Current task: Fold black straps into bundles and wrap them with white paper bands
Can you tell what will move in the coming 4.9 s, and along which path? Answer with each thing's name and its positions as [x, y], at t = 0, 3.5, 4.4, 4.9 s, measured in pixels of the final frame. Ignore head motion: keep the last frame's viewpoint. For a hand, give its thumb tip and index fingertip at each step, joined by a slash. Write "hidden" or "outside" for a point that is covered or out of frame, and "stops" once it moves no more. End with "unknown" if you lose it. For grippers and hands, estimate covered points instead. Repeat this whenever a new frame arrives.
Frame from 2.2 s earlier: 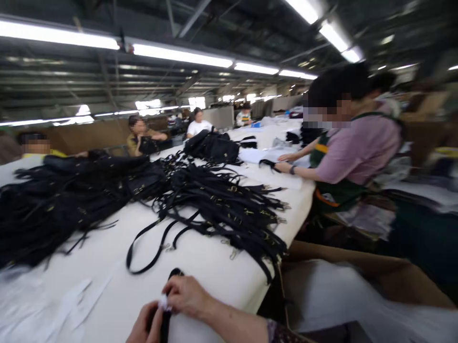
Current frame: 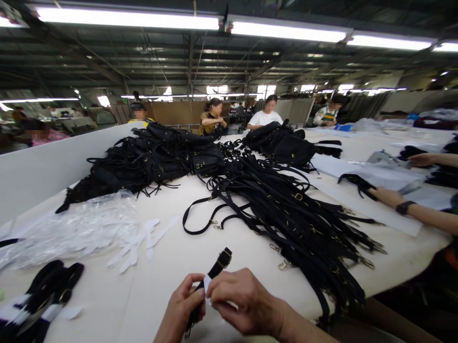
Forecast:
black strap with metal clasps: hidden [265, 223] [271, 185] [270, 186]
right hand: [218, 303]/[213, 309] [254, 220]/[252, 217] [275, 183]/[266, 180] [295, 192]/[269, 184]

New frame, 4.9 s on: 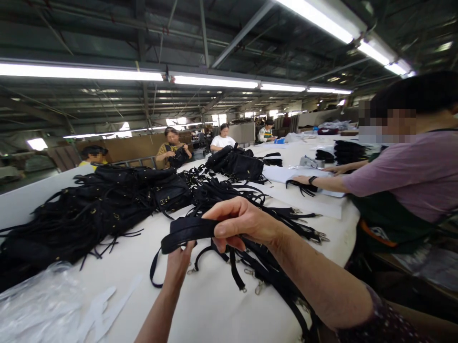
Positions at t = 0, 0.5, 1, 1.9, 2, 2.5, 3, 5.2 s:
black strap with metal clasps: [197, 229] [192, 229] [190, 256] [171, 289] [175, 294] [154, 321] outside outside
black strap with metal clasps: [211, 233] [209, 240] [212, 246] [207, 263] [207, 265] [183, 303] stops
right hand: [215, 230]/[199, 225] [244, 216]/[242, 216] [244, 234]/[244, 234] [237, 244]/[237, 244] [236, 242]/[236, 241] [225, 276]/[224, 278] [223, 294]/[224, 299] [225, 289]/[221, 291]

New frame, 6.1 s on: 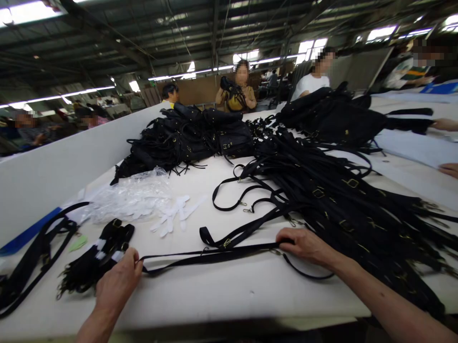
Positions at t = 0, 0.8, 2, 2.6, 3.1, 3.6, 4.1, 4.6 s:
black strap with metal clasps: [215, 255] [227, 260] [226, 265] [220, 262] [220, 262] [222, 258] [220, 257] [226, 255]
left hand: [139, 260]/[136, 265] [184, 279]/[186, 248] [169, 290]/[175, 265] [163, 281]/[166, 271] [172, 281]/[173, 260] [186, 273]/[196, 264] [140, 279]/[146, 264] [142, 284]/[149, 275]
right hand: [282, 245]/[278, 244] [278, 247]/[275, 249] [280, 247]/[277, 248] [275, 246]/[274, 246] [238, 257]/[240, 258] [235, 253]/[236, 255] stops

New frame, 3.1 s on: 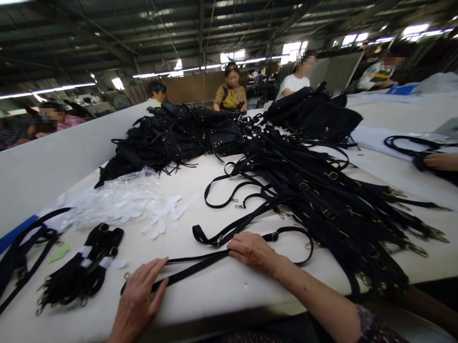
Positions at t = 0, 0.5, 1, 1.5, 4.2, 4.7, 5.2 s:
black strap with metal clasps: [215, 257] [217, 253] [215, 252] [220, 249] hidden [255, 253] [245, 253]
black strap with metal clasps: [236, 226] [236, 226] [236, 226] [236, 226] [288, 161] hidden hidden
left hand: [167, 280]/[168, 259] [181, 271]/[191, 261] [133, 281]/[139, 265] [136, 285]/[142, 276] unknown
right hand: [232, 251]/[234, 251] [229, 247]/[230, 249] [230, 246]/[231, 248] [231, 246]/[230, 248] [295, 161]/[288, 151] [299, 257]/[293, 257] [288, 230]/[285, 228]

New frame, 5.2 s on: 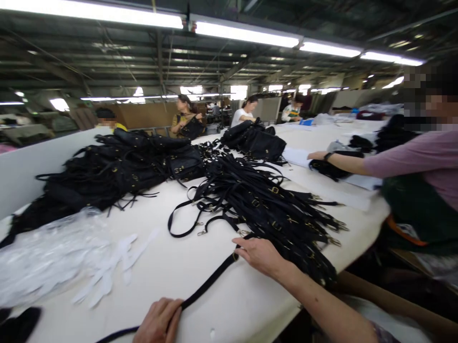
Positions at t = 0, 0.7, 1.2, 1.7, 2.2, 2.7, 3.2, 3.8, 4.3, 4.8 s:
black strap with metal clasps: [204, 286] [155, 315] [164, 322] [171, 309] [165, 311] [162, 304] [163, 302] [178, 294] [181, 298] [174, 302]
left hand: [179, 309]/[182, 299] [169, 311]/[178, 305] [142, 327]/[152, 323] [151, 326]/[159, 319] [135, 331]/[144, 316] [129, 331]/[137, 316] [129, 331]/[136, 317] [154, 318]/[153, 288] [166, 309]/[170, 296] [167, 304]/[172, 293]
right hand: [241, 247]/[239, 246] [176, 291]/[162, 293] [182, 300]/[173, 305] [192, 293]/[187, 297] [197, 287]/[189, 294] [198, 287]/[196, 289] [204, 281]/[202, 284] [209, 279]/[205, 279] [218, 255]/[207, 258] [194, 299]/[194, 311]

